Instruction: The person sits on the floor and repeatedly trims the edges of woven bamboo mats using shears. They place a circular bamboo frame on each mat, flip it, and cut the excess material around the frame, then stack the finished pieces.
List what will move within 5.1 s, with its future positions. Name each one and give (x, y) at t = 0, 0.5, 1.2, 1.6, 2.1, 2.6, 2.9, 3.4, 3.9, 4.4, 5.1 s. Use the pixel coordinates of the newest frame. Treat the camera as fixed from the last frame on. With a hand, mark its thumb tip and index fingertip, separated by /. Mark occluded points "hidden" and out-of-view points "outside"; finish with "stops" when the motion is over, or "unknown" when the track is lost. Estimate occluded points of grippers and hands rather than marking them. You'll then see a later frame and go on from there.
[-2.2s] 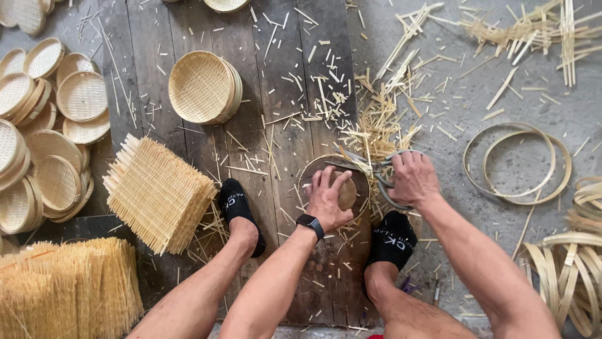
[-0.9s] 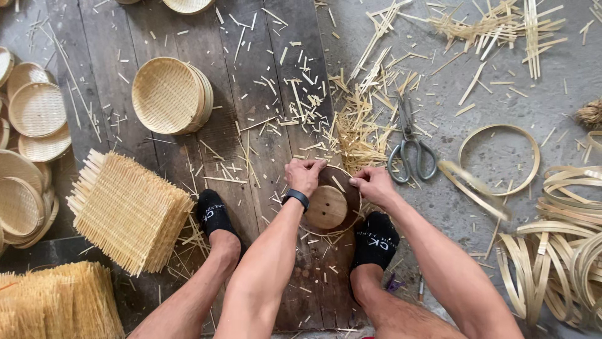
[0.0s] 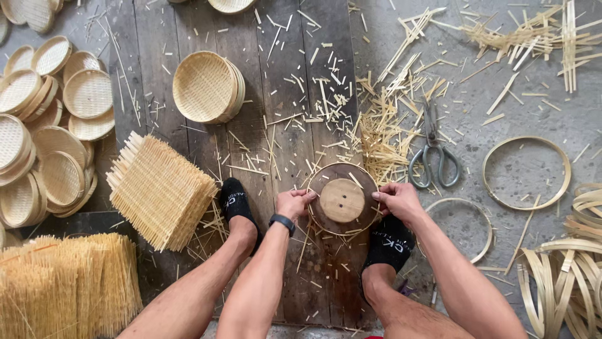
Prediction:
round wooden mold: (342, 199) (342, 191) (373, 200) (391, 214) (384, 216) (385, 218) (384, 218) (366, 205) (304, 173) stops
round woven bamboo tray: (342, 199) (342, 191) (324, 185) (323, 173) (305, 146) (199, 78) (203, 79) (200, 76) (200, 76) (206, 78) (212, 78)
left hand: (312, 193)/(309, 191) (326, 212)/(325, 209) (287, 175)/(297, 172) (295, 196)/(294, 186) (286, 177)/(295, 169) (221, 110)/(223, 103) (225, 115)/(229, 107) (271, 133)/(266, 128) (292, 157)/(298, 163) (186, 98)/(179, 98) (193, 94)/(191, 92)
right hand: (375, 193)/(376, 194) (370, 204)/(369, 205) (399, 197)/(379, 187) (425, 210)/(399, 199) (419, 209)/(395, 206) (421, 208)/(398, 207) (421, 207)/(398, 207) (397, 191)/(390, 183) (353, 150)/(353, 149) (235, 56)/(241, 46) (243, 65)/(243, 52)

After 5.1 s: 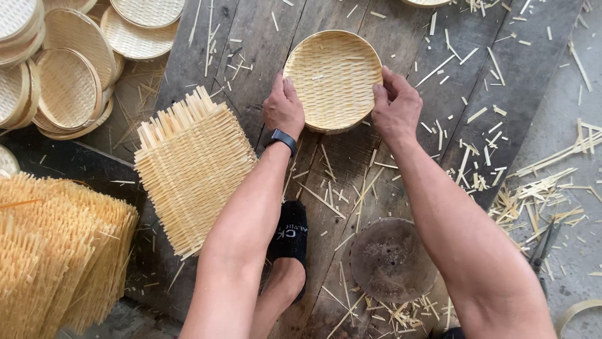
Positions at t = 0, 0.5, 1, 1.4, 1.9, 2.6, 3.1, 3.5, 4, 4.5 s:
woven bamboo mat: (195, 169) (201, 168) (200, 154) (397, 243) (393, 254) (401, 276) stops
bamboo hoop: (585, 325) (585, 325) (585, 325) (585, 325) (585, 325) (582, 337) outside outside outside outside
thin bamboo hoop: hidden hidden hidden hidden hidden (573, 329) outside (568, 337) (564, 338) outside
left hand: (288, 77)/(282, 68) (258, 196)/(242, 130) (202, 190)/(204, 177) (359, 266)/(358, 267) (343, 227)/(332, 210) (319, 221)/(293, 195) (369, 257)/(350, 223) (380, 276)/(363, 238) outside outside/(518, 334)
right hand: (377, 84)/(383, 66) (488, 291)/(489, 276) outside/(456, 335) (460, 277)/(437, 269) (416, 257)/(418, 255) outside outside outside outside outside

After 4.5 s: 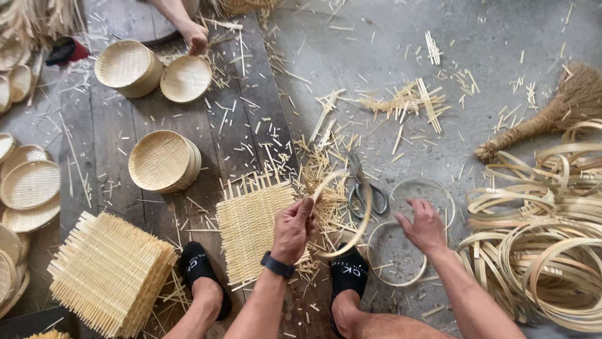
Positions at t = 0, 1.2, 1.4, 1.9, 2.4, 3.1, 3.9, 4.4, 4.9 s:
woven bamboo mat: (258, 229) (258, 229) (258, 229) (258, 229) (258, 229) (258, 229) (258, 229) (265, 214) (263, 212)
bamboo hoop: (341, 214) (243, 191) (261, 225) (256, 220) (263, 226) (265, 225) (262, 227) (267, 224) (266, 223)
left hand: (309, 203)/(321, 203) (199, 195)/(214, 197) (222, 190)/(230, 202) (225, 205)/(227, 208) (239, 230)/(236, 228) (239, 228)/(236, 225) (242, 224)/(237, 220) (262, 201)/(264, 197) (261, 200)/(263, 196)
right hand: (396, 216)/(405, 201) (306, 156)/(290, 169) (301, 169)/(299, 187) (298, 200)/(299, 197) (297, 212)/(299, 206) (296, 210)/(300, 205) (291, 220)/(288, 202) (260, 260)/(249, 232) (263, 252)/(252, 230)

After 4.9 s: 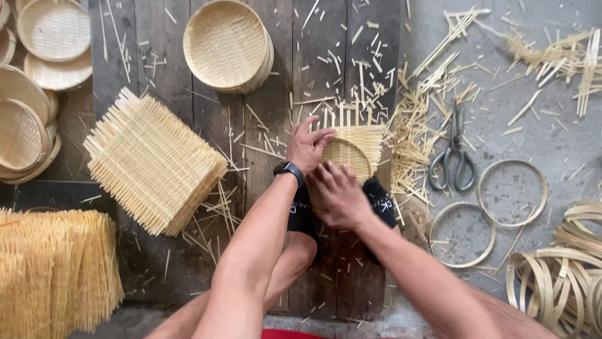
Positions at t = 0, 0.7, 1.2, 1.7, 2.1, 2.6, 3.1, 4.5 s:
metal shears: (454, 153) (454, 153) (454, 153) (443, 154) (445, 167) (413, 187) (400, 172) (403, 168)
woven bamboo mat: (344, 160) (334, 175) (345, 171) (346, 176) (353, 174) (351, 170) (355, 176) (355, 175)
left hand: (331, 136)/(332, 131) (333, 144)/(328, 134) (333, 204)/(349, 196) (361, 188)/(351, 150) (365, 202)/(378, 164) (365, 190)/(356, 153) (363, 197)/(367, 162) (365, 196)/(345, 154)
right hand: (321, 197)/(314, 171) (375, 119)/(365, 125) (465, 176)/(467, 172) (432, 175)/(443, 169) (423, 179)/(426, 186) (395, 199)/(404, 206) (405, 185)/(423, 181) (415, 172)/(421, 169)

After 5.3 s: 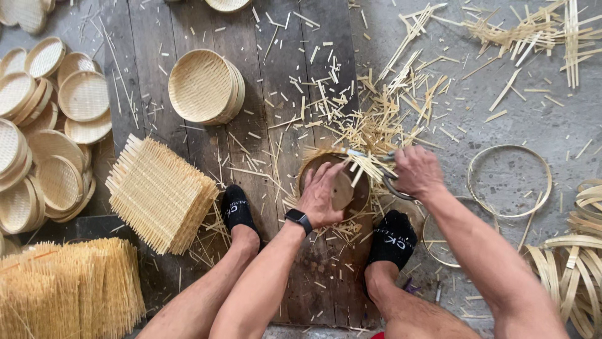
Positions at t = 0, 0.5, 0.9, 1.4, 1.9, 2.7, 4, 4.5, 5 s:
metal shears: (386, 168) (386, 168) (381, 167) (385, 169) (385, 169) (378, 169) (432, 144) (448, 139) (448, 139)
round wooden mold: (335, 186) (335, 185) (336, 187) (337, 186) (337, 187) (338, 190) (334, 193) (336, 201) (337, 202)
woven bamboo mat: (335, 185) (335, 184) (334, 185) (336, 184) (336, 187) (337, 190) (334, 193) (336, 201) (337, 202)
thin bamboo hoop: (510, 182) (510, 182) (510, 182) (510, 182) (510, 182) (510, 182) (510, 182) (443, 153) (445, 153)
left hand: (342, 211)/(339, 163) (347, 204)/(329, 161) (341, 213)/(341, 165) (344, 211)/(353, 175) (341, 210)/(353, 173) (337, 216)/(359, 177) (351, 215)/(351, 179) (332, 163)/(325, 164) (338, 166)/(332, 165)
right hand: (397, 169)/(407, 162) (400, 169)/(409, 165) (390, 175)/(402, 160) (404, 170)/(411, 165) (405, 168)/(411, 164) (393, 174)/(408, 166) (422, 158)/(435, 162) (366, 189)/(369, 185) (364, 189)/(369, 189)

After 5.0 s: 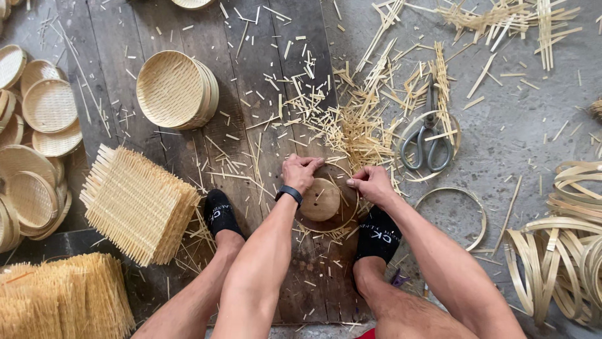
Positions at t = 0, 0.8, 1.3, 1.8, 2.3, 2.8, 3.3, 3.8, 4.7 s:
round wooden mold: (323, 197) (321, 192) (321, 182) (331, 176) (367, 211) (369, 211) (372, 211) (370, 209) (347, 187)
woven bamboo mat: (323, 197) (322, 195) (321, 185) (319, 172) (293, 172) (293, 143) (166, 79) (171, 78) (165, 79)
left hand: (321, 160)/(315, 160) (290, 189)/(289, 189) (302, 203)/(304, 199) (309, 190)/(307, 172) (271, 155)/(262, 152) (288, 176)/(297, 164) (190, 112)/(195, 103) (197, 114)/(200, 104) (253, 148)/(244, 130)
right hand: (348, 182)/(354, 182) (352, 186)/(353, 186) (349, 194)/(352, 200) (325, 188)/(349, 163) (399, 205)/(368, 194) (396, 205)/(372, 205) (399, 203)/(376, 203) (394, 201)/(373, 198) (371, 180)/(356, 179)

